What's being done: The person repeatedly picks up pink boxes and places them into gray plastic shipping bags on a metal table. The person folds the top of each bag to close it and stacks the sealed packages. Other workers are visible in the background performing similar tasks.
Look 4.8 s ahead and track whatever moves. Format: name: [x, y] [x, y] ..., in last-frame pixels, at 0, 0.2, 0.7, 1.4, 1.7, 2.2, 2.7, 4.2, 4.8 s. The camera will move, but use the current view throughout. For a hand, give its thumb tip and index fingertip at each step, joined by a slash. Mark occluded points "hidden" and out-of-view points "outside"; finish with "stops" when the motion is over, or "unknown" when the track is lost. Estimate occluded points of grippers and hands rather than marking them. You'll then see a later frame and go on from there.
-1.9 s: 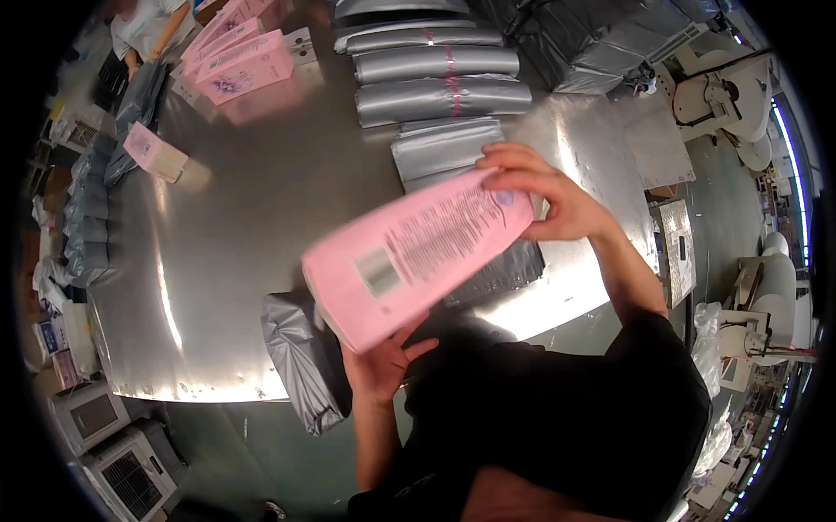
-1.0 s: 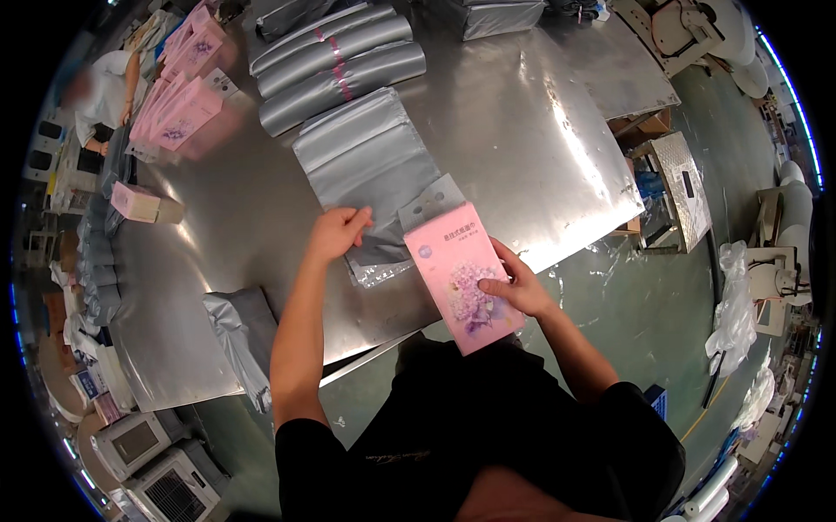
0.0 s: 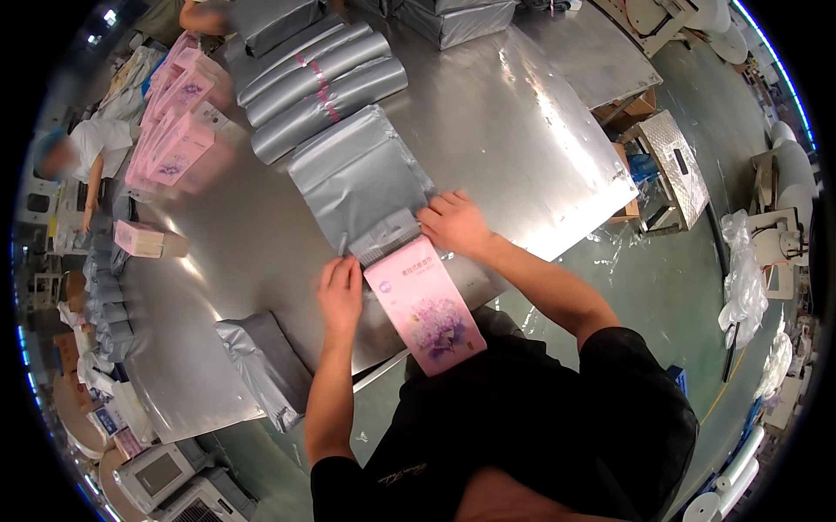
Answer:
pink floral box: [180, 150] [180, 150] [180, 150] [180, 150] [180, 150] [180, 150] [180, 150] [242, 221] [462, 294]
gray plastic shipping bag: [363, 189] [367, 197] [372, 211] [378, 215] [374, 214] [367, 199] [294, 334] [266, 366] [282, 359]
sealed gray plastic package: [265, 368] [265, 368] [265, 368] [265, 368] [265, 368] [265, 368] [245, 371] [249, 389] [249, 389]
left hand: [357, 267]/[355, 261] [365, 279]/[359, 273] [381, 294]/[374, 291] [372, 303]/[380, 301] [368, 305]/[379, 289] [346, 264]/[347, 266] [308, 389]/[279, 370] [286, 360]/[266, 343] [391, 278]/[377, 256]
right hand: [432, 225]/[426, 216] [438, 243]/[437, 235] [460, 266]/[464, 257] [447, 327]/[441, 323] [517, 266]/[497, 253] [427, 217]/[429, 218] [362, 340]/[350, 326] [334, 193]/[281, 152] [476, 298]/[477, 249]

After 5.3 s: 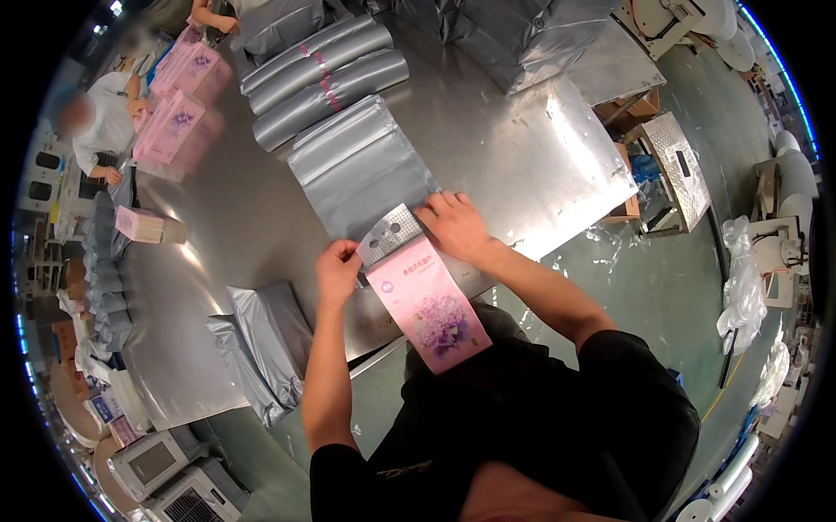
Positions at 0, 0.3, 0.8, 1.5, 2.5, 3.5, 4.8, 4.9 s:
pink floral box: [428, 304] [428, 304] [418, 287] hidden hidden hidden hidden hidden
pink floral box: [170, 128] [170, 128] [170, 128] [170, 128] [170, 128] [178, 246] [387, 260] [426, 265]
gray plastic shipping bag: [363, 179] [370, 200] [381, 205] [368, 197] [365, 190] [252, 339] stops
left hand: [359, 254]/[358, 253] [376, 289]/[371, 283] [387, 300]/[382, 299] [366, 293]/[375, 288] [337, 255]/[344, 254] [208, 226]/[182, 218] [376, 330]/[354, 309] [406, 335]/[407, 310]
right hand: [430, 225]/[425, 212] [444, 241]/[438, 233] [448, 262]/[447, 247] [384, 295]/[380, 291] [420, 199]/[420, 197] [297, 357]/[283, 314] [461, 206]/[408, 222] [453, 240]/[436, 231]

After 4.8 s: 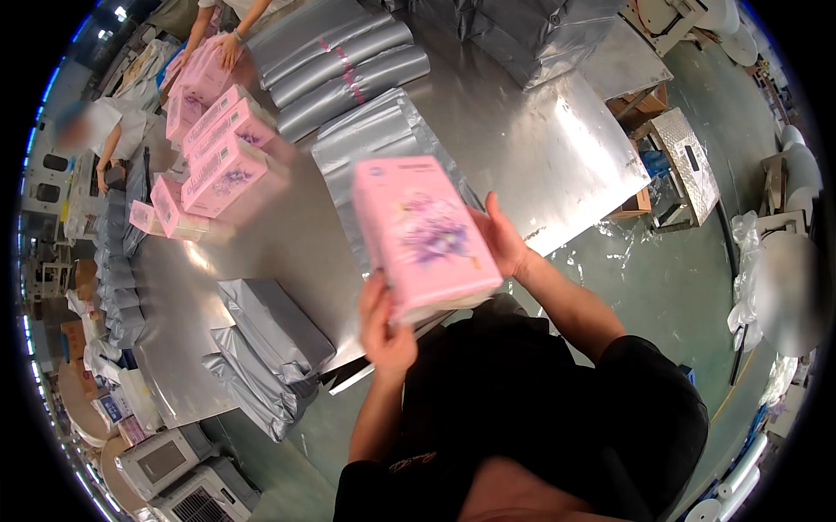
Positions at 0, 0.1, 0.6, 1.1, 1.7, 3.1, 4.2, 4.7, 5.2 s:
pink floral box: [425, 238] [460, 246] [454, 275] [452, 284] [452, 284] hidden hidden hidden hidden
pink floral box: [225, 176] [225, 176] [225, 176] [225, 176] [225, 176] [225, 176] [225, 176] [235, 167] [427, 225]
gray plastic shipping bag: [379, 150] [379, 150] [379, 150] [396, 156] [401, 185] [393, 182] [286, 314] stops
left hand: [410, 308]/[390, 285] [437, 317]/[439, 290] [398, 241]/[394, 221] [380, 231]/[379, 227] [406, 289]/[402, 281] [393, 277]/[402, 257] [383, 363]/[386, 357] [416, 260]/[404, 239] [400, 257]/[395, 245]
right hand: [492, 190]/[439, 206] [484, 224]/[465, 217] [472, 281]/[470, 234] [457, 202]/[449, 190] [478, 254]/[475, 244] [491, 219]/[470, 218] [312, 328]/[306, 296] [251, 165]/[238, 145] [474, 243]/[462, 214]

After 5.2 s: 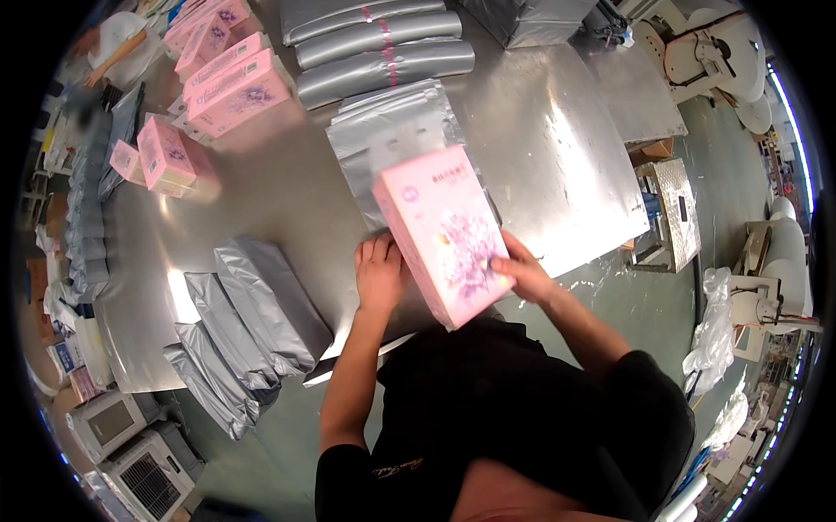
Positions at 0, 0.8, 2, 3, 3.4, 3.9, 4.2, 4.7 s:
pink floral box: [444, 235] [456, 295] hidden hidden hidden hidden hidden hidden
gray plastic shipping bag: [385, 150] [411, 166] [417, 178] [415, 170] [410, 169] [292, 268] [279, 279] [279, 279]
left hand: [403, 259]/[400, 246] [394, 252]/[391, 248] [401, 273]/[398, 274] [396, 270]/[404, 261] [381, 225]/[381, 220] [367, 308]/[390, 294] [406, 270]/[404, 254] [416, 241]/[406, 213]
right hand: [493, 265]/[479, 229] [472, 224]/[467, 212] [435, 255]/[443, 253] [489, 236]/[474, 234] [466, 192]/[464, 193] [316, 307]/[313, 243] [267, 155]/[264, 141] [272, 99]/[270, 65]

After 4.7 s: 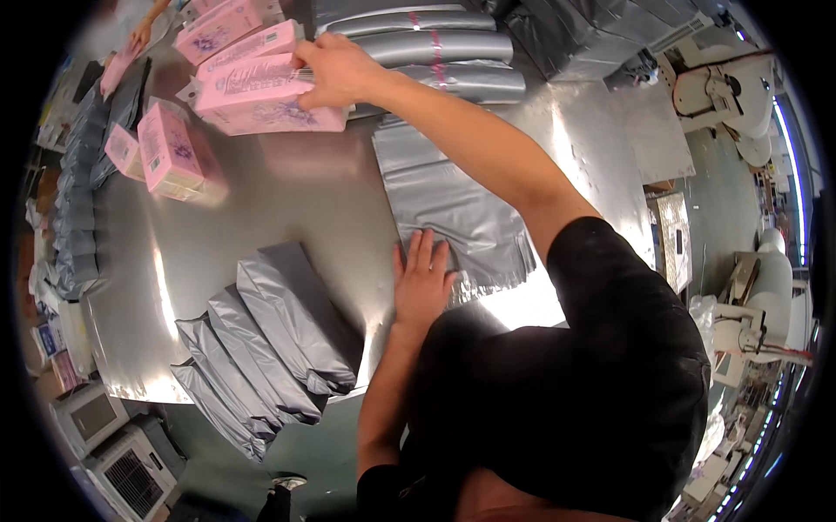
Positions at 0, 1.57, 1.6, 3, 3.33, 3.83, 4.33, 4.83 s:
pink floral box: [268, 98] [533, 359] [533, 359] hidden hidden hidden hidden hidden
gray plastic shipping bag: [451, 215] [461, 231] [469, 268] [478, 226] [480, 220] [430, 282] [295, 335] [184, 359]
left hand: [452, 276]/[446, 247] [432, 317]/[427, 305] [436, 333]/[432, 320] [442, 318]/[457, 306] [428, 304]/[428, 299] [400, 336]/[382, 322] [325, 407]/[290, 384] [382, 367]/[366, 354]
right hand: [314, 101]/[314, 60] [511, 299]/[514, 291] [513, 314]/[514, 305] [564, 298]/[552, 291] [537, 271]/[529, 270] [479, 298]/[472, 280] [361, 361]/[358, 351] [289, 51]/[267, 17]

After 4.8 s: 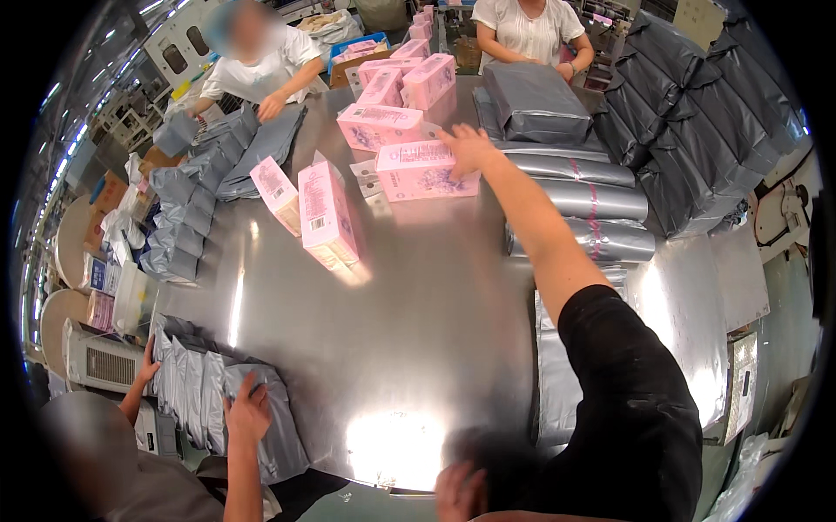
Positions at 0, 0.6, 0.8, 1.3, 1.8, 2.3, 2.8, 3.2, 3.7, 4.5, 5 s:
pink floral box: [428, 171] [639, 382] [600, 440] [588, 464] [588, 464] hidden hidden hidden hidden hidden hidden
gray plastic shipping bag: [559, 372] [559, 372] [559, 372] [591, 342] [582, 354] [580, 356] [589, 357] [587, 356] [585, 353] [595, 356] [585, 347]
left hand: [485, 478]/[478, 465] [558, 412]/[565, 389] [544, 416]/[546, 409] [544, 401]/[541, 398] [544, 419]/[545, 408] [538, 430]/[533, 428] [544, 440]/[544, 435] [530, 433]/[533, 433] [532, 428]/[532, 435] [539, 438]/[557, 431] [547, 388]/[543, 379]
right hand: [456, 174]/[439, 132] [658, 419]/[649, 390] [614, 473]/[616, 438] [620, 412]/[626, 397] [606, 406]/[609, 399] [606, 430]/[608, 425] [551, 450]/[552, 443] [551, 451]/[555, 444] [539, 449]/[543, 447] [620, 426]/[613, 422] [615, 377]/[611, 363]

